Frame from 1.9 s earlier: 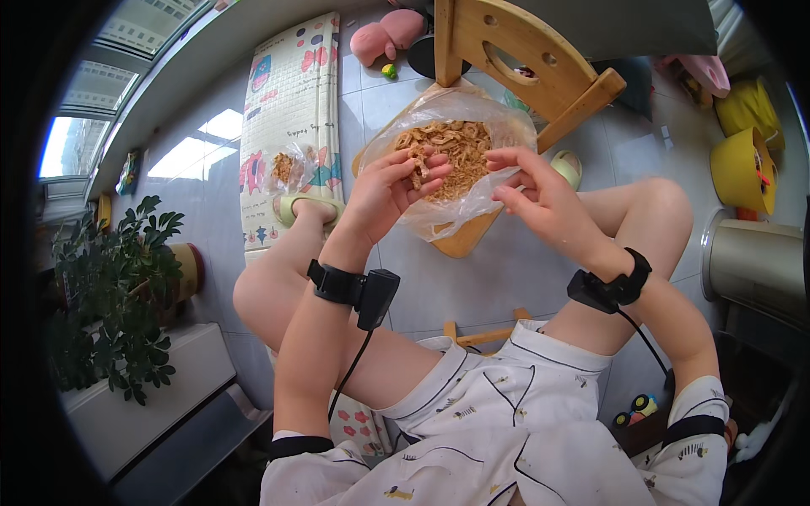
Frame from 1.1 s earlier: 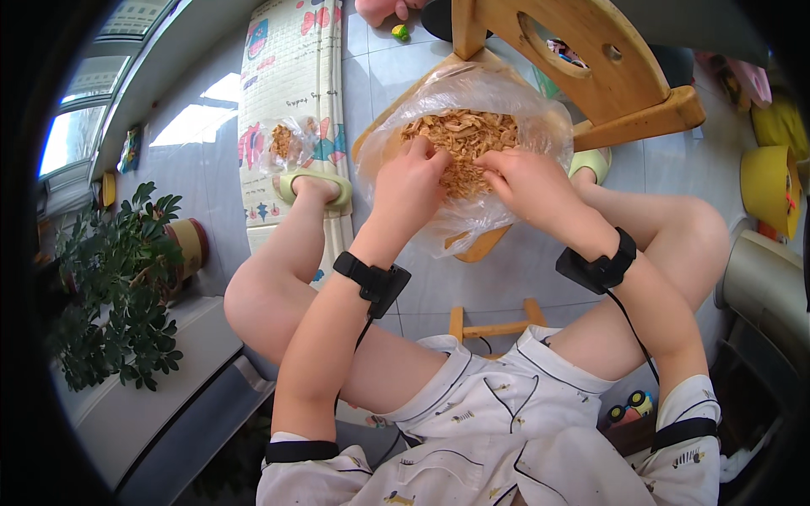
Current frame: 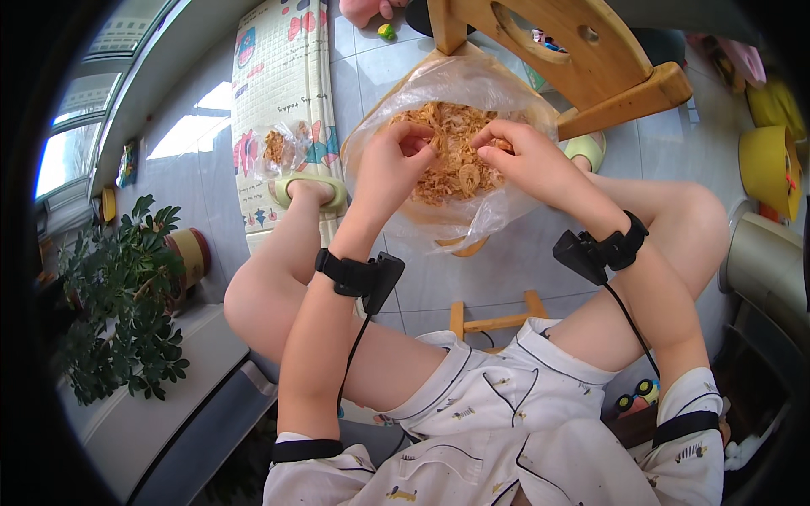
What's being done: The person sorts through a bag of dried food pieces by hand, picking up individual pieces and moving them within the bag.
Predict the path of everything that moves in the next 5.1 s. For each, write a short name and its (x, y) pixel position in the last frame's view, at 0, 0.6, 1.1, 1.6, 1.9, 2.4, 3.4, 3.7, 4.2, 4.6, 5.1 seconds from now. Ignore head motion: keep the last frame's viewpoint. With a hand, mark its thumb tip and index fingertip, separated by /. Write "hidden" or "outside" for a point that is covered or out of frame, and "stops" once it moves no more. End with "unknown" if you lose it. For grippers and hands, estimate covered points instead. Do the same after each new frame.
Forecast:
tan dried food piece: hidden (452, 141) (445, 150) (444, 156) (455, 138) (447, 147) (452, 124) stops
left hand: (434, 151)/(429, 137) (440, 145)/(439, 143) (429, 147)/(433, 152) (419, 144)/(428, 150) (430, 139)/(434, 134) (417, 135)/(428, 136) (426, 131)/(434, 130) (441, 138)/(440, 136) (432, 132)/(437, 130) stops
right hand: (479, 153)/(481, 152) (459, 154)/(464, 153) (451, 162)/(457, 160) (455, 153)/(458, 154) (464, 144)/(466, 136) (454, 149)/(457, 138) (460, 127)/(459, 128) (459, 127)/(458, 130) (462, 123)/(459, 125) (466, 118)/(463, 122) (452, 132)/(459, 129)

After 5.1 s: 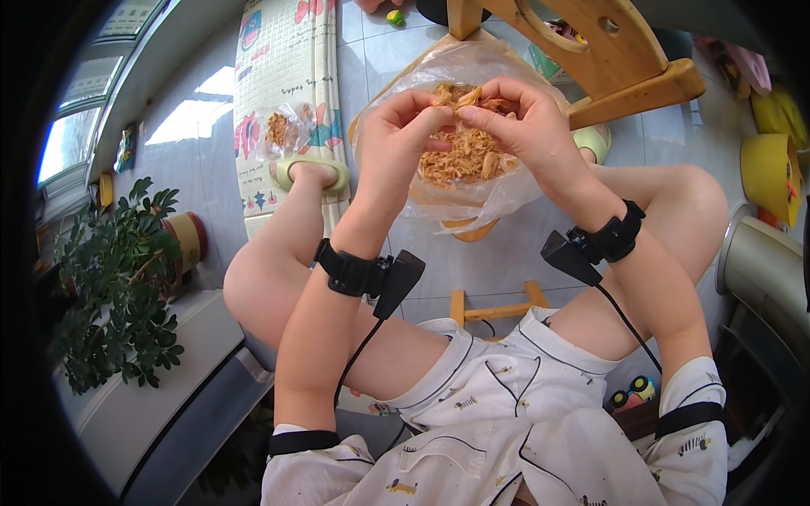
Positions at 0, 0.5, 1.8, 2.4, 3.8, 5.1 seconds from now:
tan dried food piece: (464, 102) (463, 105) (459, 107) (461, 116) (466, 127) (463, 117)
left hand: (445, 111)/(446, 104) (441, 109)/(447, 96) (445, 120)/(440, 104) (451, 117)/(447, 108) (456, 131)/(450, 126) (447, 128)/(440, 119)
right hand: (466, 113)/(473, 111) (466, 113)/(470, 112) (476, 111)/(472, 103) (473, 114)/(464, 101) (470, 140)/(478, 133) (476, 126)/(481, 124)

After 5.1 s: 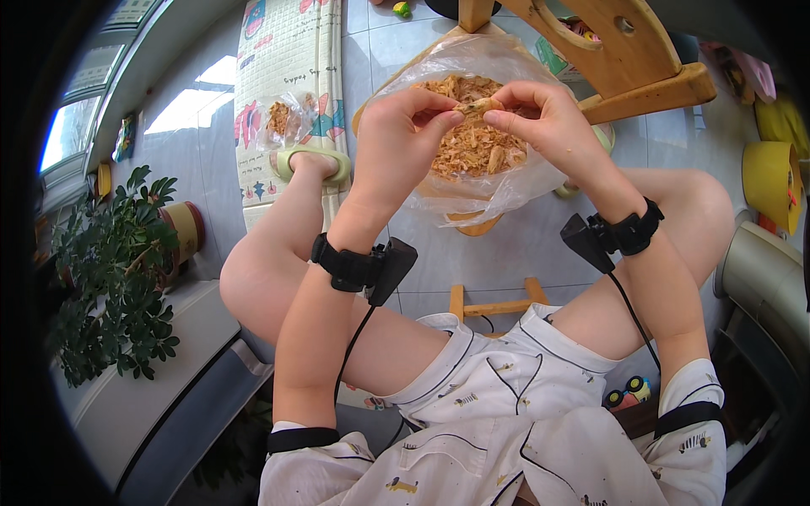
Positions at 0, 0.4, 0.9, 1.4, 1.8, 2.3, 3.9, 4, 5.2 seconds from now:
tan dried food piece: (473, 109) (481, 99) (479, 97) (468, 110) (475, 107) (470, 113) (462, 103) (462, 106) (466, 124)
left hand: (457, 119)/(449, 109) (446, 109)/(443, 102) (444, 114)/(449, 98) (464, 116)/(454, 113) (436, 116)/(445, 110) (456, 116)/(454, 115) (443, 109)/(444, 105) (445, 110)/(446, 106) (453, 117)/(457, 115)
right hand: (486, 117)/(492, 116) (496, 109)/(499, 112) (500, 107)/(496, 107) (483, 122)/(481, 124) (487, 120)/(488, 125) (478, 126)/(482, 130) (483, 110)/(480, 113) (481, 111)/(479, 114) (480, 132)/(481, 124)

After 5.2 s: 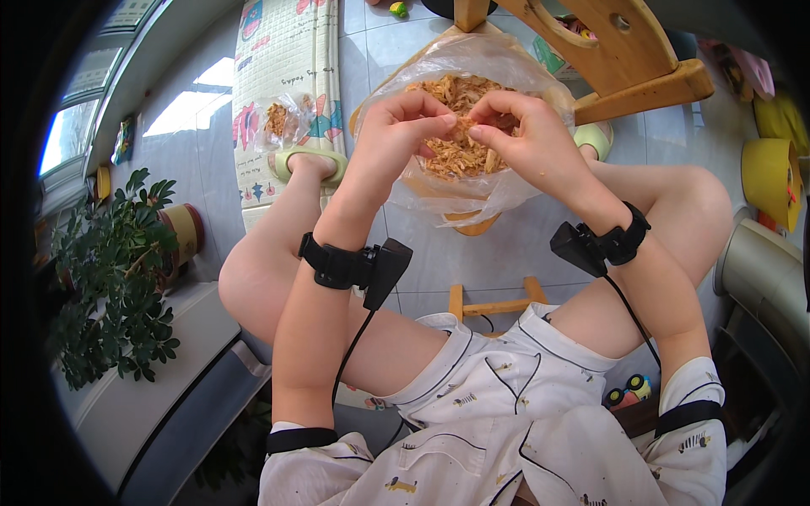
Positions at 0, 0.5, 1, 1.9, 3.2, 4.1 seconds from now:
tan dried food piece: (463, 124) (465, 117) (470, 103) (470, 100) (458, 108) (465, 113)
right hand: (477, 131)/(478, 124) (477, 125)/(478, 121) (483, 112)/(485, 110) (488, 104)/(484, 106) (471, 124)/(470, 122) (474, 129)/(476, 126)

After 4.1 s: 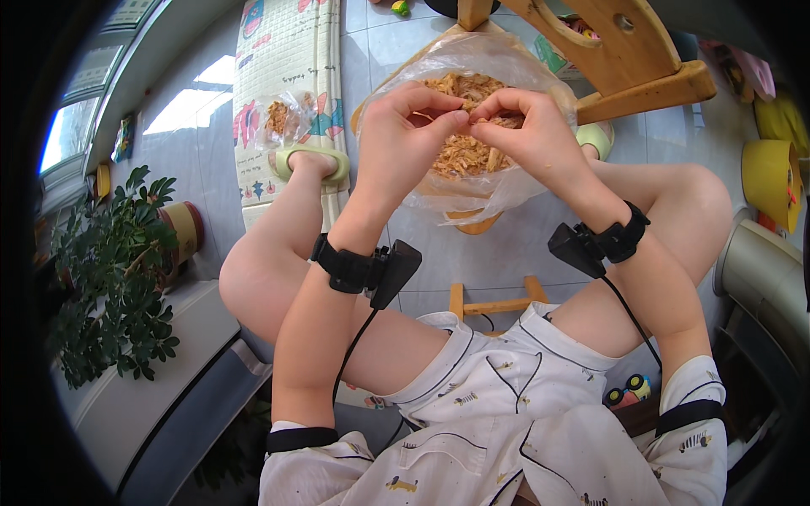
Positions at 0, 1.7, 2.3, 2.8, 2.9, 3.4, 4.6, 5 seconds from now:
left hand: (457, 116)/(456, 107) (460, 108)/(459, 96) (461, 109)/(453, 95) (445, 101)/(448, 93) (452, 104)/(455, 95) (465, 112)/(462, 111) (459, 109)/(456, 104) (458, 108)/(454, 104)
right hand: (478, 127)/(479, 125) (487, 108)/(484, 108) (485, 102)/(479, 107) (480, 105)/(472, 100) (481, 105)/(474, 102) (489, 102)/(487, 107) (483, 109)/(485, 103) (479, 125)/(494, 123)

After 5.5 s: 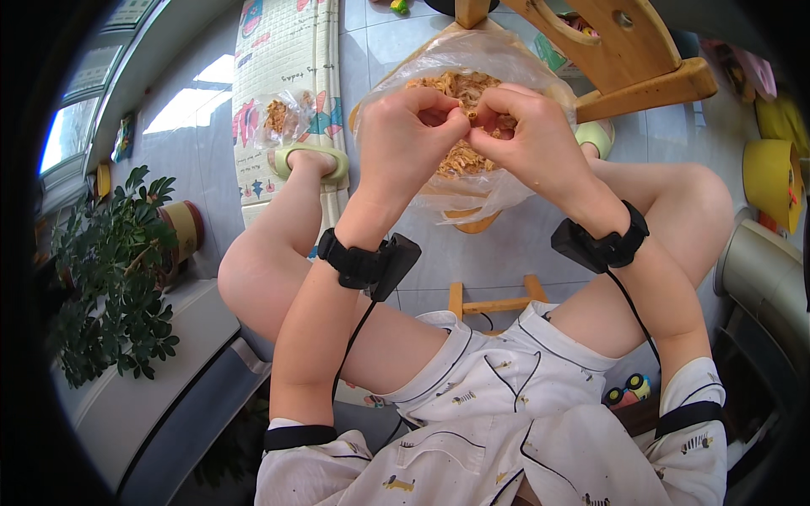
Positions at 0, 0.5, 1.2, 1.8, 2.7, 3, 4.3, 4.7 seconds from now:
left hand: (456, 114)/(451, 109) (453, 107)/(450, 102) (460, 113)/(459, 109) (468, 116)/(459, 109) (461, 101)/(466, 107) (463, 102)/(466, 110) (472, 133)/(459, 130) (476, 144)/(467, 135)
right hand: (477, 134)/(488, 124) (482, 120)/(494, 119) (480, 114)/(486, 112) (482, 112)/(481, 110) (484, 114)/(484, 114) (490, 114)/(487, 113) (491, 111)/(492, 107) (485, 123)/(497, 118)

